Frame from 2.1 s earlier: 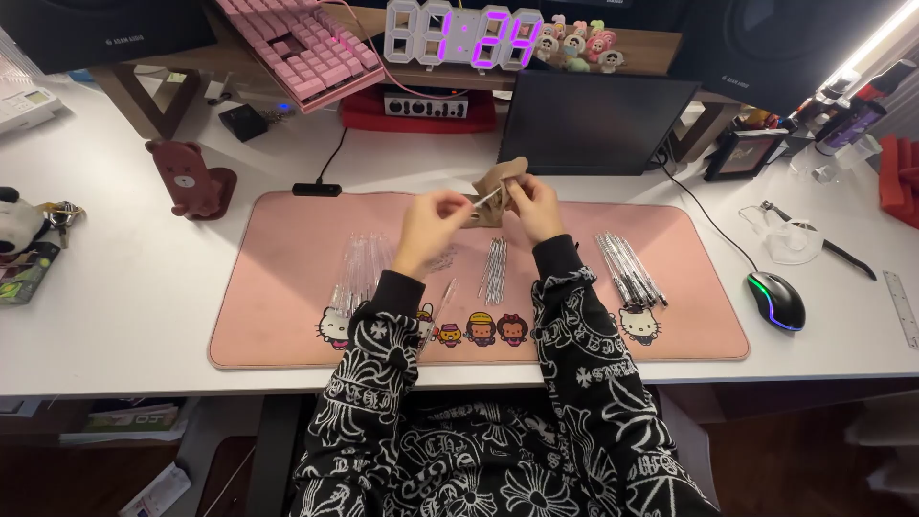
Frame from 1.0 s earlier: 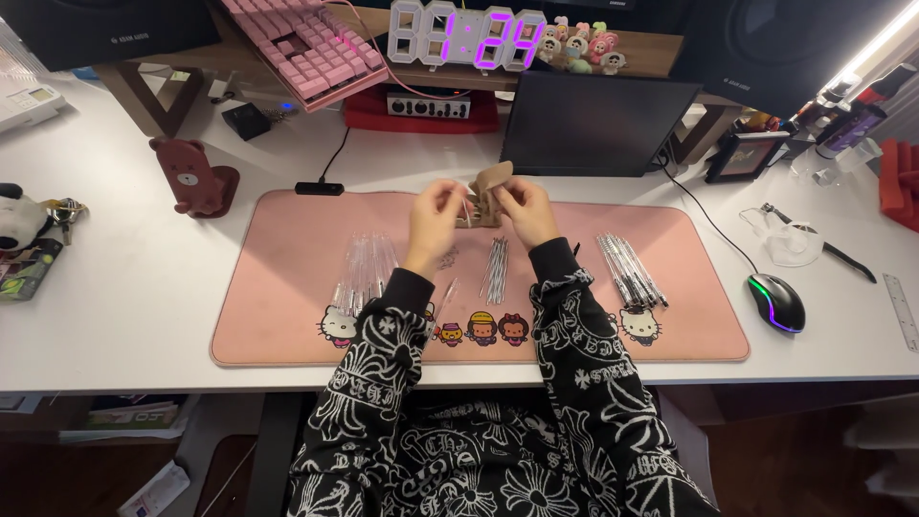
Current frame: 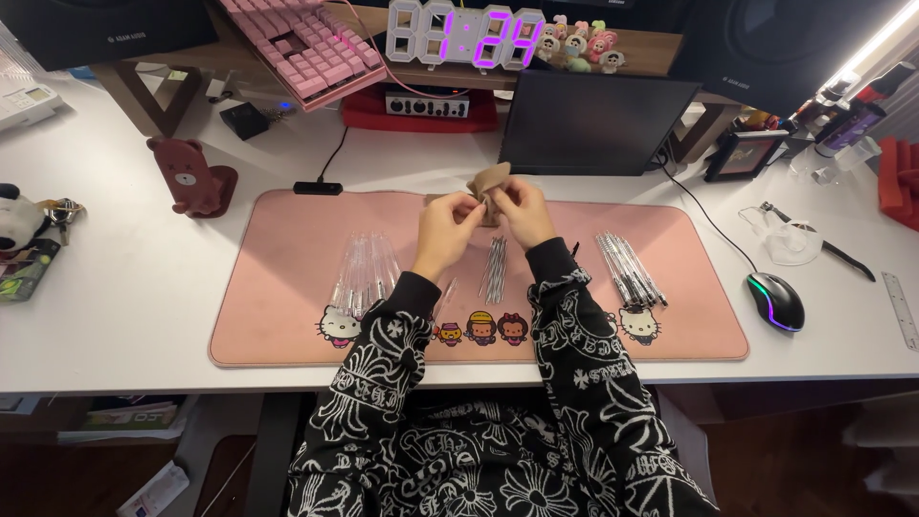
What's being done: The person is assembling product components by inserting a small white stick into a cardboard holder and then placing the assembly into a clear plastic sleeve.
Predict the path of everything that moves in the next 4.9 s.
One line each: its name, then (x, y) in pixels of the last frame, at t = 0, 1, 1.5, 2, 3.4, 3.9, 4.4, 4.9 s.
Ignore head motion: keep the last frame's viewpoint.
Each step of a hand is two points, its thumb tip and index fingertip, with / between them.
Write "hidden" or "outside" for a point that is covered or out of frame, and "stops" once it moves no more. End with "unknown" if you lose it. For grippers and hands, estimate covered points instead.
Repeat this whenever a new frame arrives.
thin white stick: (482, 204) (485, 203) (491, 204) (494, 202) (483, 203) (475, 194) (471, 189) (478, 202)
left hand: (483, 208)/(482, 206) (483, 213)/(482, 213) (486, 213)/(487, 215) (485, 214)/(486, 213) (487, 207)/(486, 208) (480, 197)/(476, 184) (481, 189)/(479, 178) (485, 191)/(488, 195)
right hand: (488, 187)/(489, 189) (498, 181)/(495, 185) (506, 176)/(502, 182) (509, 176)/(506, 181) (492, 184)/(490, 186) (499, 181)/(495, 182) (502, 180)/(497, 179) (493, 185)/(490, 186)

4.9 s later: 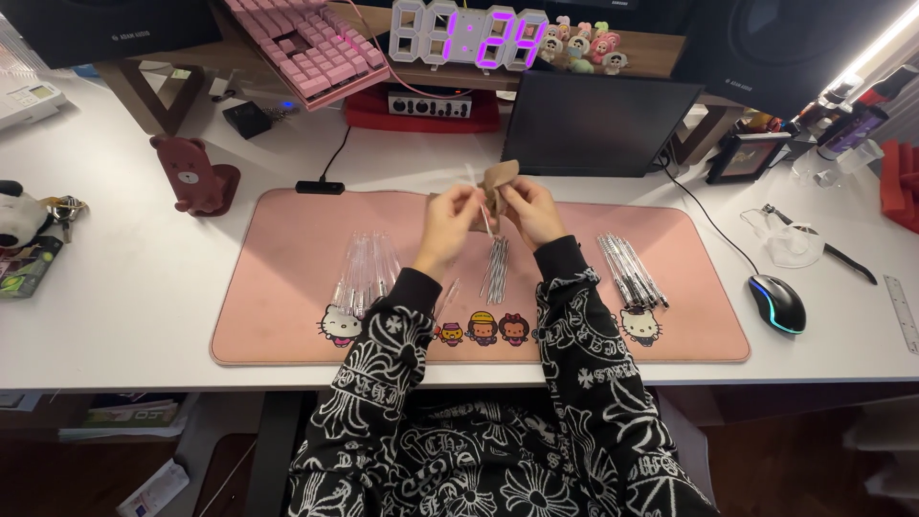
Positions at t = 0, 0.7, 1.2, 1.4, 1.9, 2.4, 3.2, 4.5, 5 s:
brown cloth: (495, 187) (494, 187) (495, 187) (501, 183) (487, 189) (493, 185) (459, 199) stops
thin white stick: (480, 203) (486, 206) (490, 202) (494, 198) (479, 200) (487, 201) (450, 151) (519, 190) (524, 183)
clear plastic tube: (451, 294) (451, 294) (451, 294) (451, 294) (451, 294) (451, 294) (451, 294) hidden (460, 269)
left hand: (487, 192)/(490, 195) (487, 212)/(490, 215) (487, 213)/(489, 216) (485, 211)/(488, 213) (480, 208)/(484, 205) (485, 208)/(487, 209) (444, 178)/(451, 180) (455, 289)/(456, 284) (486, 244)/(490, 231)
right hand: (495, 186)/(491, 186) (493, 187)/(490, 189) (497, 183)/(495, 187) (511, 176)/(507, 178) (485, 194)/(484, 194) (498, 184)/(495, 187) (455, 190)/(458, 184) (530, 173)/(524, 170) (547, 169)/(540, 165)

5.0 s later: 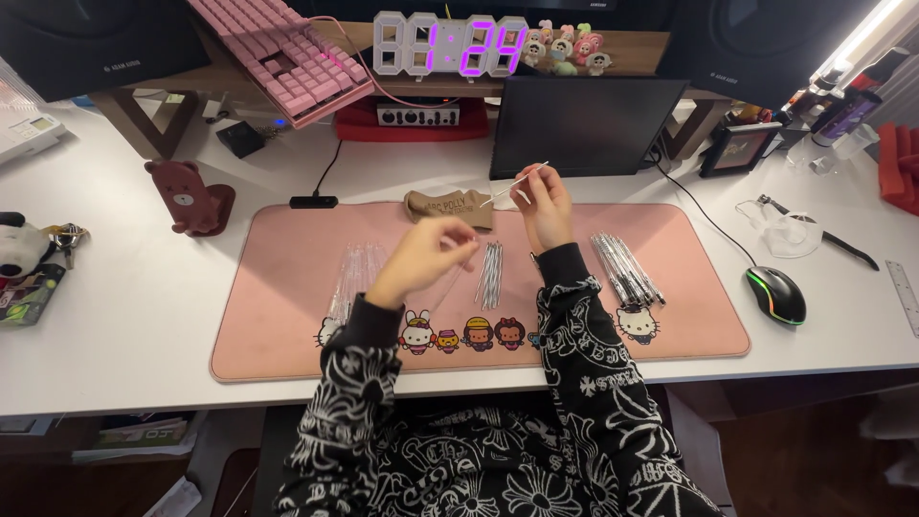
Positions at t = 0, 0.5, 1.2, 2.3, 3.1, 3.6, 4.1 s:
thin white stick: (513, 187) (513, 191) (494, 201) (463, 226) (452, 253) stops
left hand: (475, 249)/(480, 236) (474, 240)/(470, 229) (476, 249)/(473, 236) (468, 236)/(463, 224) (464, 225)/(460, 215) stops
right hand: (534, 172)/(528, 168) (528, 175)/(536, 155) (508, 182)/(515, 161) (474, 201)/(472, 193) (459, 213)/(455, 205) (459, 212)/(453, 203) (464, 207)/(451, 201)

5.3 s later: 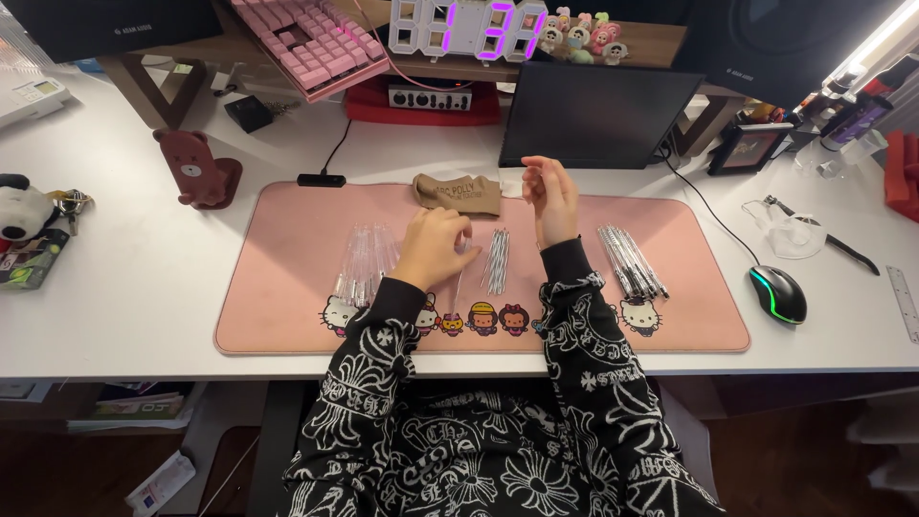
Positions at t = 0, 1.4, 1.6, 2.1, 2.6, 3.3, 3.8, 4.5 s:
brown cloth: (458, 194) (458, 194) (458, 194) (458, 194) (458, 194) (458, 194) (458, 194) (430, 198)
small black pen part: hidden hidden hidden hidden hidden hidden (505, 235) (406, 163)
left hand: (478, 251)/(467, 238) (478, 265)/(467, 248) (479, 266)/(468, 247) (481, 239)/(463, 232) (474, 215)/(457, 227) (472, 216)/(456, 228) (471, 206)/(464, 225) (406, 180)/(413, 180)
right hand: (548, 162)/(524, 159) (543, 164)/(523, 160) (542, 165)/(524, 160) (596, 142)/(580, 145) (536, 241)/(544, 235) (539, 240)/(545, 237) (499, 216)/(503, 213) (430, 161)/(436, 159)

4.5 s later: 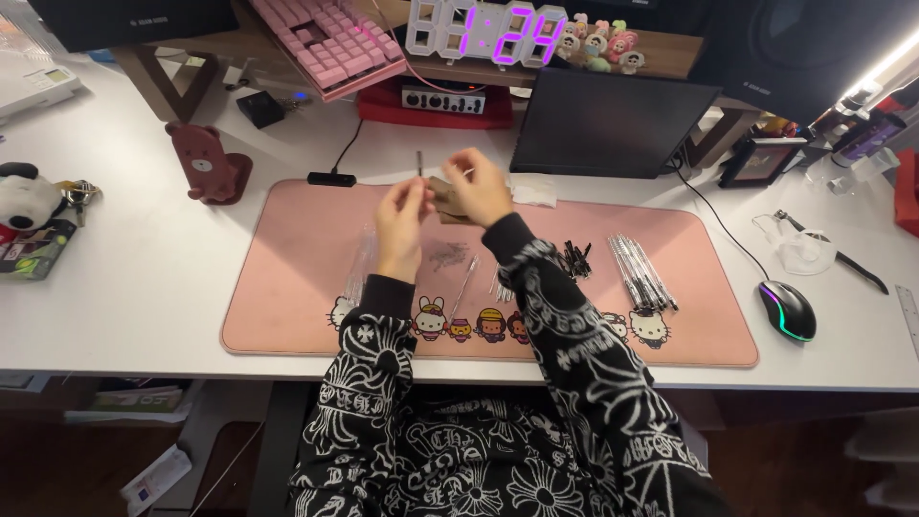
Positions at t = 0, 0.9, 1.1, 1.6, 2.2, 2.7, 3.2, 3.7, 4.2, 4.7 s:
brown cloth: (448, 201) (484, 194) (490, 194) (490, 194) (496, 194) (490, 195) stops
small black pen part: (419, 164) (458, 158) (481, 171) (485, 193) (488, 191) (483, 191) (487, 191) (489, 186) (484, 184) (482, 181)
left hand: (419, 181)/(426, 181) (454, 172)/(458, 176) (478, 183)/(477, 184) (489, 195)/(489, 195) (488, 196)/(486, 186) (486, 191)/(484, 184) (490, 193)/(489, 185) (488, 188)/(486, 184) (486, 185)/(484, 179) (484, 182)/(479, 173)
right hand: (443, 163)/(449, 161) (501, 170)/(499, 169) (508, 172)/(503, 173) (496, 180)/(492, 182) (493, 176)/(498, 182) (502, 168)/(496, 176) (496, 175)/(493, 178) (508, 172)/(498, 172) (491, 177)/(494, 185) (490, 178)/(486, 182)

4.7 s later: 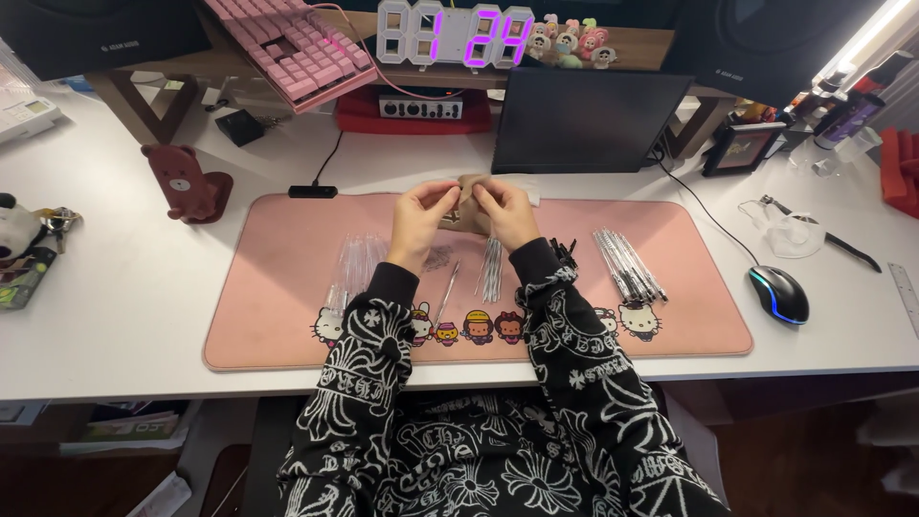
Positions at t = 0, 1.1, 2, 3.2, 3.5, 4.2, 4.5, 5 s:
left hand: (462, 189)/(457, 180) (465, 191)/(463, 183) (456, 187)/(455, 180) (466, 203)/(460, 188) (464, 201)/(456, 193) (465, 197)/(466, 212) stops

